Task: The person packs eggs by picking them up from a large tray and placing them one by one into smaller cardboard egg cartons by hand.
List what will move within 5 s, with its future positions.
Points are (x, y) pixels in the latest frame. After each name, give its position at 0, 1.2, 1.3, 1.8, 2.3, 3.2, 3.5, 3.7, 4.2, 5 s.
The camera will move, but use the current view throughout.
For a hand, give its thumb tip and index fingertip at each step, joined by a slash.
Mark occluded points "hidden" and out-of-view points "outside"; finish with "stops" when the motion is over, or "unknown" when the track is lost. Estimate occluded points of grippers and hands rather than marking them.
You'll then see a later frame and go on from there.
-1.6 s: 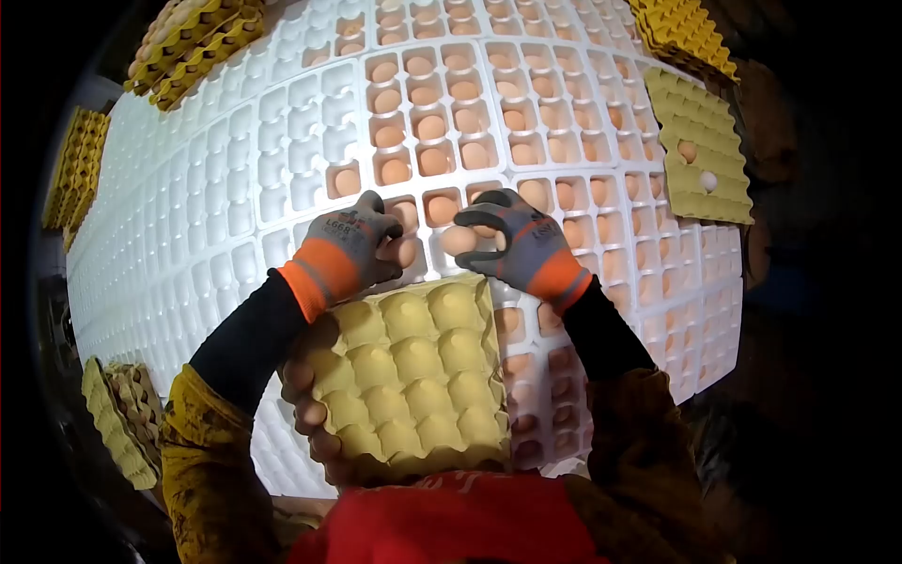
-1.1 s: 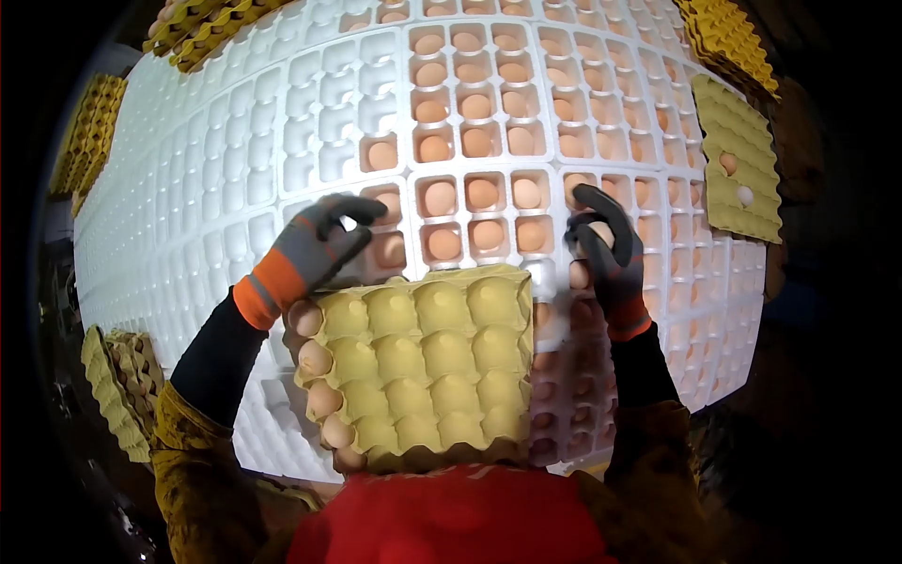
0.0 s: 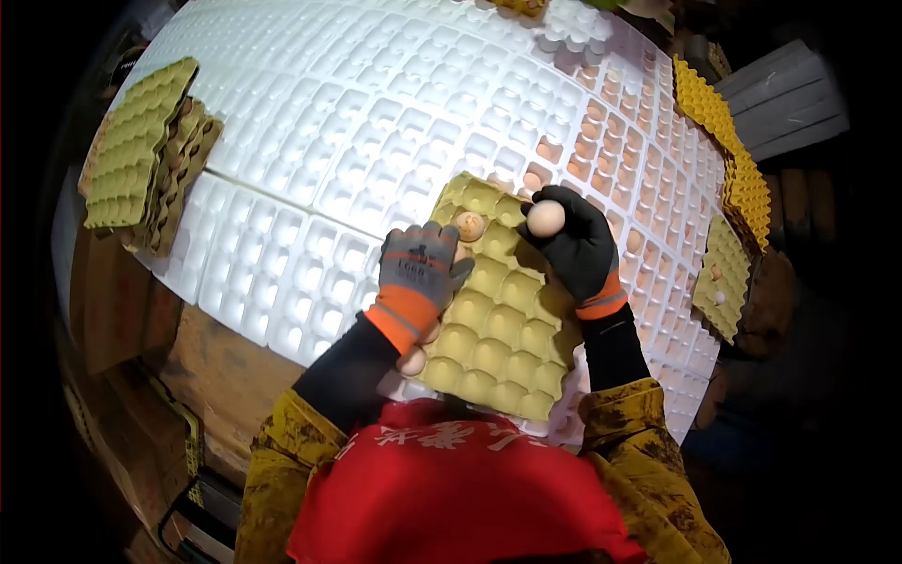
green cardboard egg tray: (496, 303) (496, 303) (496, 303) (496, 303) (496, 303) (496, 303) (495, 304) (494, 300) (498, 298) (475, 295)
blemished brown egg: (469, 226) (469, 226) (469, 226) (469, 226) (469, 226) (469, 225) (617, 229) (711, 299) (703, 333) (727, 310)
brown egg: hidden (337, 333) (359, 322) (503, 161) hidden hidden hidden hidden hidden hidden
pale brown egg: hidden (351, 285) (383, 272) (539, 161) hidden hidden hidden hidden hidden hidden
brown egg: (428, 331) (460, 303) (463, 300) hidden hidden hidden hidden hidden hidden hidden
brown egg: (411, 361) (441, 332) (444, 330) hidden hidden hidden hidden hidden hidden hidden
left hand: (468, 270)/(448, 245) (352, 309)/(363, 276) (386, 296)/(392, 252) (539, 173)/(538, 140) (531, 134)/(536, 118) (412, 260)/(398, 224) (412, 289)/(403, 252) (407, 287)/(402, 253) (414, 286)/(409, 262) (388, 286)/(378, 267)
right hand: (549, 217)/(538, 196) (427, 332)/(427, 330) (461, 347)/(454, 322) (609, 285)/(617, 259) (562, 132)/(565, 113) (474, 247)/(488, 205) (633, 253)/(638, 221) (715, 311)/(725, 293) (710, 341)/(711, 333) (733, 317)/(734, 309)

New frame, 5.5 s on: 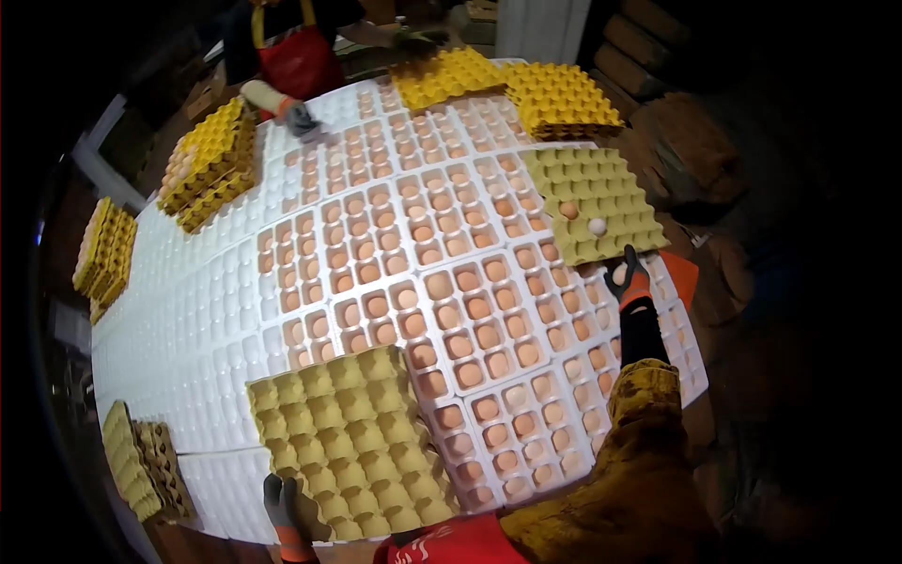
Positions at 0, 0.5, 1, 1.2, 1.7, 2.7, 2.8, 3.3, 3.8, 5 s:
green cardboard egg tray: (350, 444) (271, 445) (238, 510) (219, 528) (106, 488) hidden hidden hidden hidden (123, 487)
green tray with two eggs: (595, 204) (522, 173) (357, 255) (362, 249) stops
blemished brown egg: (620, 275) (565, 270) (325, 412) (269, 516) hidden hidden (361, 492) (363, 461) (420, 446) hidden
left hand: (288, 482)/(289, 481) (259, 516)/(260, 504) outside outside unknown
right hand: (628, 254)/(622, 248) (548, 265)/(559, 246) (295, 404)/(285, 386) (263, 542)/(217, 492) (127, 512)/(111, 477) (350, 513)/(350, 507) (361, 506)/(363, 497) (359, 470)/(352, 455) (407, 448)/(413, 440) outside

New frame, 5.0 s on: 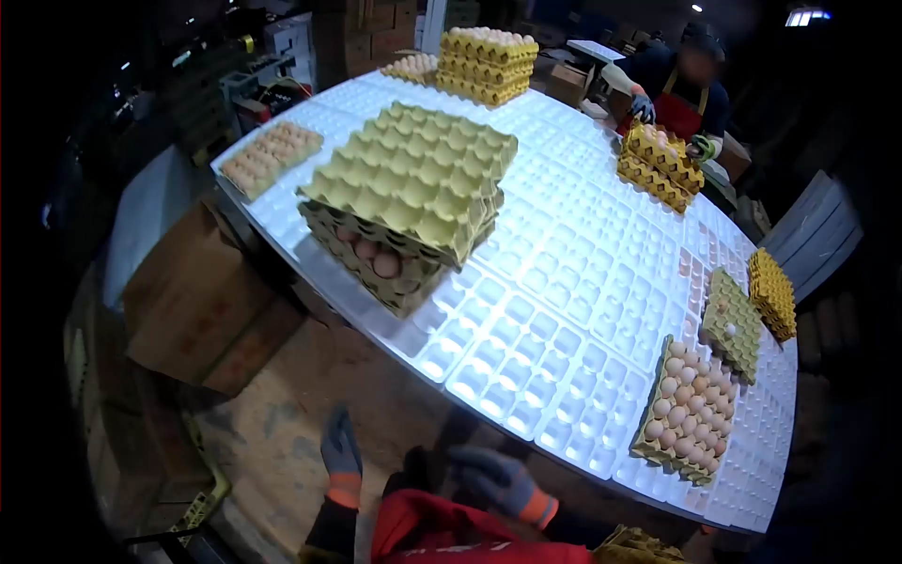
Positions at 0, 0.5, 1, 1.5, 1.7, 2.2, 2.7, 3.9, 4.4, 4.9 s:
green cardboard egg tray: (416, 169) (413, 163) (402, 187) stops
green cardboard egg tray: (688, 412) (688, 412) (688, 412) (688, 412) (671, 420) (679, 416) (536, 327) stops
brown egg: hidden hidden hidden (678, 350) (678, 350) (677, 346) (519, 245) (506, 251) stops
brown egg: hidden hidden hidden (690, 359) (690, 359) (688, 357) (541, 262) (526, 263) stops
brown egg: hidden hidden hidden (705, 368) (705, 368) (703, 367) (567, 277) (549, 274) stops
brown egg: hidden hidden hidden (716, 377) (716, 377) (715, 376) (589, 291) (571, 285) stops
brown egg: hidden hidden hidden (725, 385) (725, 385) (724, 385) (606, 305) (591, 296) stops
brown egg: hidden hidden hidden (735, 392) (735, 392) (736, 391) (627, 315) (608, 306) stops
brown egg: hidden hidden hidden (672, 368) (672, 368) (667, 366) (506, 263) (496, 269) stops
pale egg: hidden hidden hidden (686, 377) (686, 377) (683, 375) (532, 279) (519, 281) stops
brown egg: hidden hidden hidden (699, 386) (699, 386) (697, 386) (558, 295) (542, 293) stops
brown egg: hidden hidden hidden hidden (706, 396) (707, 395) (576, 311) (564, 305) stops
brown egg: hidden hidden hidden hidden (719, 404) (719, 404) (598, 324) (584, 317) stops
brown egg: hidden hidden hidden hidden (731, 410) (732, 410) (613, 336) (604, 327) stops
brown egg: hidden hidden hidden hidden (667, 387) (661, 386) (493, 284) (486, 291) stops
brown egg: hidden hidden hidden hidden (682, 396) (676, 396) (520, 302) (509, 302) stops
brown egg: hidden hidden hidden hidden (696, 405) (690, 406) (545, 318) (531, 315) stops
brown egg: hidden hidden hidden hidden (698, 417) (700, 417) (563, 334) (554, 327) stops
brown egg: hidden hidden hidden hidden (713, 423) (712, 424) (587, 348) (579, 339) stops
brown egg: hidden hidden hidden hidden (725, 428) (727, 430) (607, 358) (603, 348) (626, 433) (639, 498)
brown egg: hidden hidden hidden hidden (659, 408) (584, 368) (478, 310) stops
brown egg: hidden hidden hidden hidden (675, 418) (669, 419) (507, 326) (499, 326) stops
brown egg: hidden hidden hidden hidden (689, 425) (683, 429) (533, 343) (520, 338) stops
brown egg: hidden hidden hidden hidden (693, 436) (692, 437) (552, 356) (549, 350) stops
brown egg: hidden hidden hidden hidden (706, 442) (706, 444) (570, 371) (572, 361) (555, 364) (560, 422)
left hand: (344, 423)/(342, 409) (325, 182)/(324, 167) (287, 124)/(291, 106) (620, 384)/(621, 382) (657, 400)/(645, 389) (682, 399)/(668, 375) (465, 293)/(465, 282) (558, 405)/(569, 381) (570, 365)/(582, 345) (609, 433)/(621, 404)
right hand: (465, 478)/(453, 452) (445, 198)/(472, 188) (460, 269)/(477, 258) (696, 425)/(702, 414) (732, 438)/(737, 437) (721, 434)/(714, 432) (621, 362)/(617, 361) (586, 386)/(597, 362) (607, 350)/(606, 339) (656, 498)/(676, 485)

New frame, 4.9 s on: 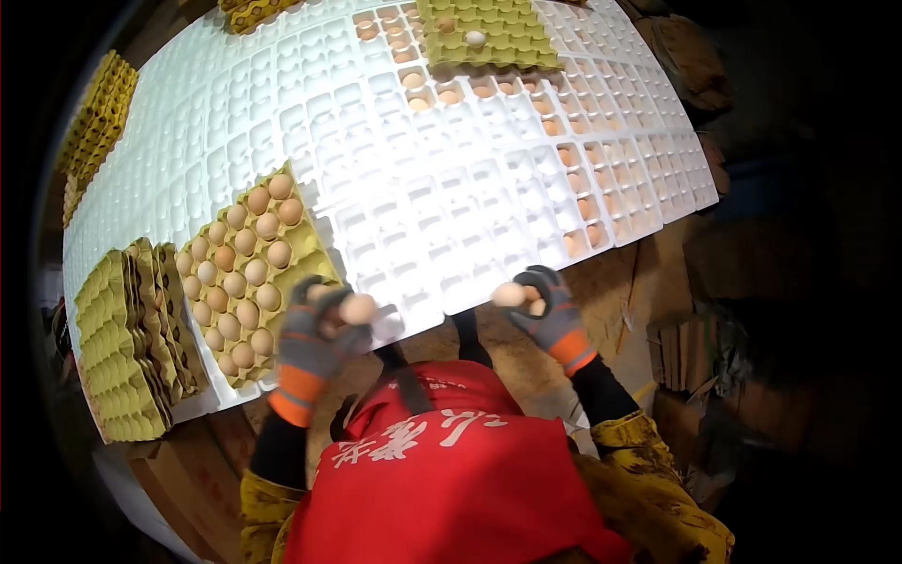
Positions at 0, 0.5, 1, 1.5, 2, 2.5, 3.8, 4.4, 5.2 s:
brown egg: (290, 211) (290, 211) (290, 211) (290, 211) (290, 211) (291, 182) hidden hidden hidden
brown egg: (255, 271) (255, 271) (255, 271) (255, 271) (255, 271) (204, 259) hidden hidden hidden
brown egg: (279, 254) (279, 254) (279, 254) (279, 254) (282, 228) (304, 201) hidden hidden hidden
brown egg: (509, 295) (485, 282) (478, 283) stops
brown egg: (268, 296) (268, 296) (268, 296) (268, 296) (225, 305) (200, 303) hidden hidden hidden
brown egg: (358, 309) (444, 292) stops
left hand: (359, 330)/(342, 293) (463, 305)/(449, 281) (408, 324)/(371, 303) (292, 351)/(273, 316) (228, 310)/(220, 294) (203, 277)/(202, 255) (458, 274)/(452, 243) (374, 298)/(368, 258) (231, 376)/(214, 350)
right hand: (504, 312)/(520, 279) (506, 293)/(504, 261) (549, 256)/(540, 234) (476, 241)/(462, 219) (280, 226)/(274, 210) (273, 198)/(275, 176) (536, 232)/(528, 205) (528, 202)/(519, 175) (227, 307)/(213, 296)

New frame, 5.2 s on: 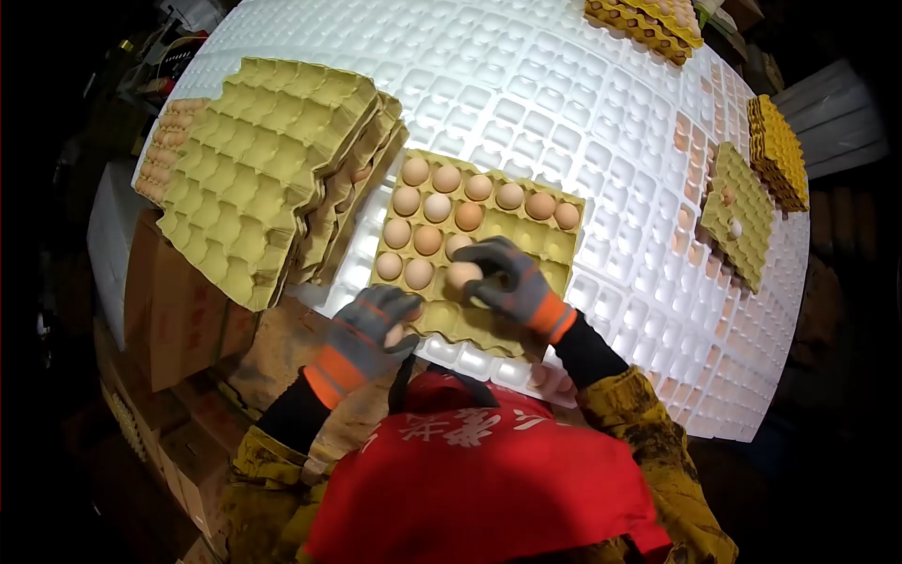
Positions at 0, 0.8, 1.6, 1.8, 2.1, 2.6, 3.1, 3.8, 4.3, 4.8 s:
brown egg: (445, 178) (445, 178) hidden hidden hidden hidden (411, 209) hidden hidden hidden
brown egg: (478, 186) hidden hidden hidden hidden hidden (453, 175) hidden hidden hidden
brown egg: (427, 240) (427, 240) (427, 240) (427, 240) (427, 240) (427, 240) (427, 240) (427, 240) (529, 248) hidden
left hand: (410, 335)/(415, 301) (406, 287)/(424, 252) (643, 363)/(653, 341) (625, 366)/(641, 345) (618, 332)/(628, 313) (513, 234)/(547, 202) (442, 179)/(451, 162) (413, 246)/(415, 208) (515, 264)/(520, 226) (646, 334)/(655, 312)
right hand: (474, 286)/(462, 257) (473, 215)/(476, 193) (671, 369)/(686, 364) (679, 371)/(685, 360) (702, 370)/(710, 357) (608, 275)/(620, 239) (549, 214)/(561, 183) (444, 187)/(457, 163) (660, 328)/(659, 314) (693, 347)/(705, 328)

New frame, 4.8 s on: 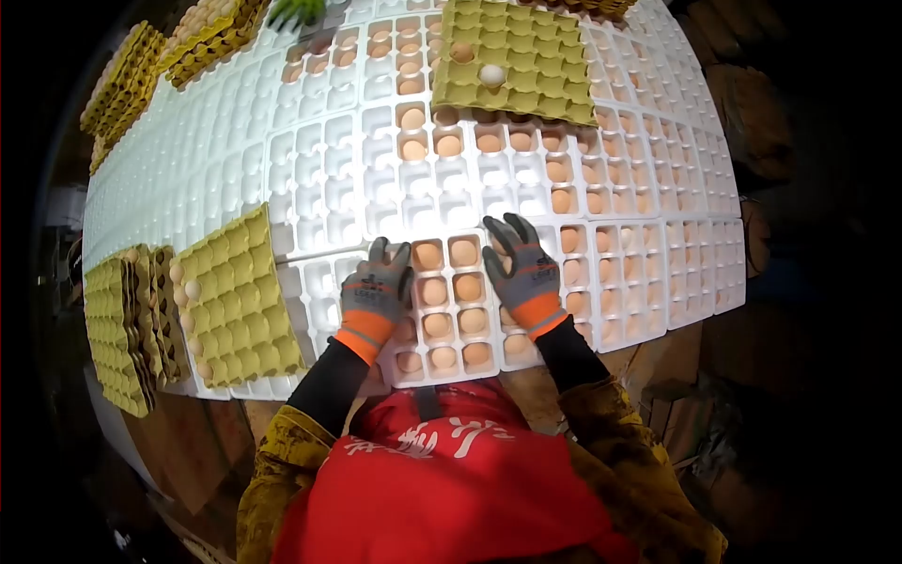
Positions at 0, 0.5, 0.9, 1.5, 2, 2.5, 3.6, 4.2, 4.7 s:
green cardboard egg tray: (237, 300) (237, 300) (237, 300) (237, 300) (237, 300) (237, 300) (237, 300) (239, 304) (211, 255)
brown egg: (175, 274) (175, 274) (175, 274) (174, 276) (173, 276) (216, 277) hidden hidden hidden
pale egg: (192, 289) (192, 289) (192, 289) hidden hidden (249, 274) (531, 207) hidden hidden
left hand: (406, 278)/(406, 247) (336, 279)/(327, 247) (218, 374)/(195, 372) (162, 383)/(167, 367) (197, 366)/(188, 353) (192, 335)/(189, 310) (382, 220)/(385, 197) (216, 342)/(186, 342) (170, 415)/(138, 378)
right hand: (484, 256)/(488, 222) (527, 234)/(531, 206) (192, 316)/(180, 289) (174, 305)/(165, 304) (175, 290)/(171, 260) (216, 293)/(217, 260) (533, 188)/(526, 169) (345, 298)/(335, 265) (248, 258)/(255, 218)

